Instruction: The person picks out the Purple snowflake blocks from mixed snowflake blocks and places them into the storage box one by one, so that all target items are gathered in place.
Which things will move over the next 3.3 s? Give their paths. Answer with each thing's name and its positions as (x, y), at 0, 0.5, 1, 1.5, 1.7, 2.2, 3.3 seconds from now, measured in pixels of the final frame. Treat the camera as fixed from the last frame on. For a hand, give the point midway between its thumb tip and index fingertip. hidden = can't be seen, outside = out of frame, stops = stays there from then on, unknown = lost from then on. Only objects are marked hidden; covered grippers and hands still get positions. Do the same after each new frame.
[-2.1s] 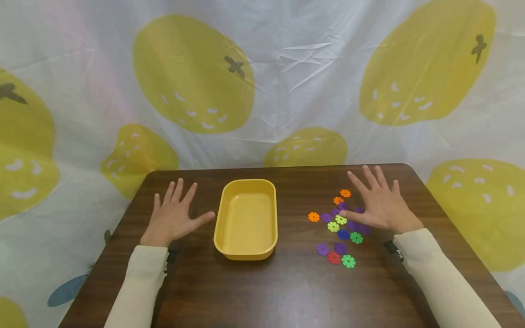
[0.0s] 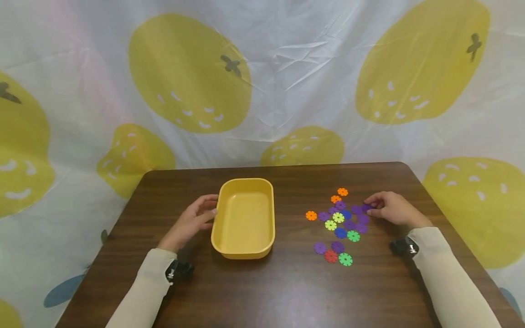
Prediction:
purple snowflake block: (367, 208) (367, 208) (365, 204) (349, 198) (340, 197) (315, 197) (260, 197)
right hand: (362, 206) (363, 208) (361, 204) (346, 197) (336, 197) (312, 194) (262, 194)

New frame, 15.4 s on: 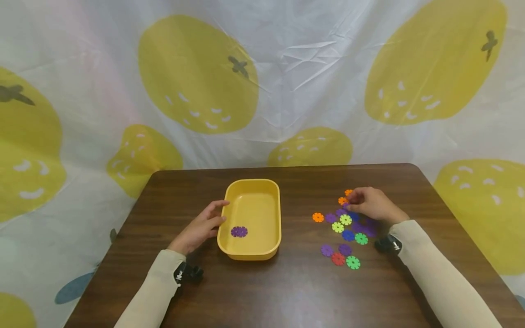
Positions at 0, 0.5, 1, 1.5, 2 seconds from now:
purple snowflake block: (348, 207) (348, 205) (344, 202) (329, 198) (310, 198)
right hand: (344, 203) (347, 204) (342, 199) (328, 194) (310, 195)

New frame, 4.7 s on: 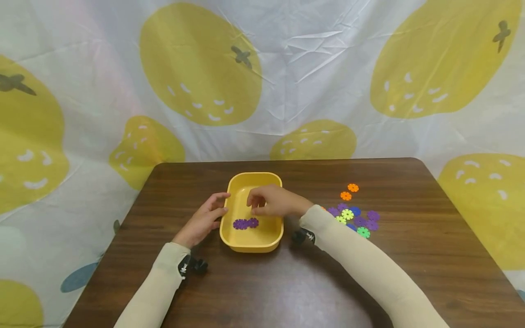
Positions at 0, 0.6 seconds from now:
right hand: (255, 207) (265, 203)

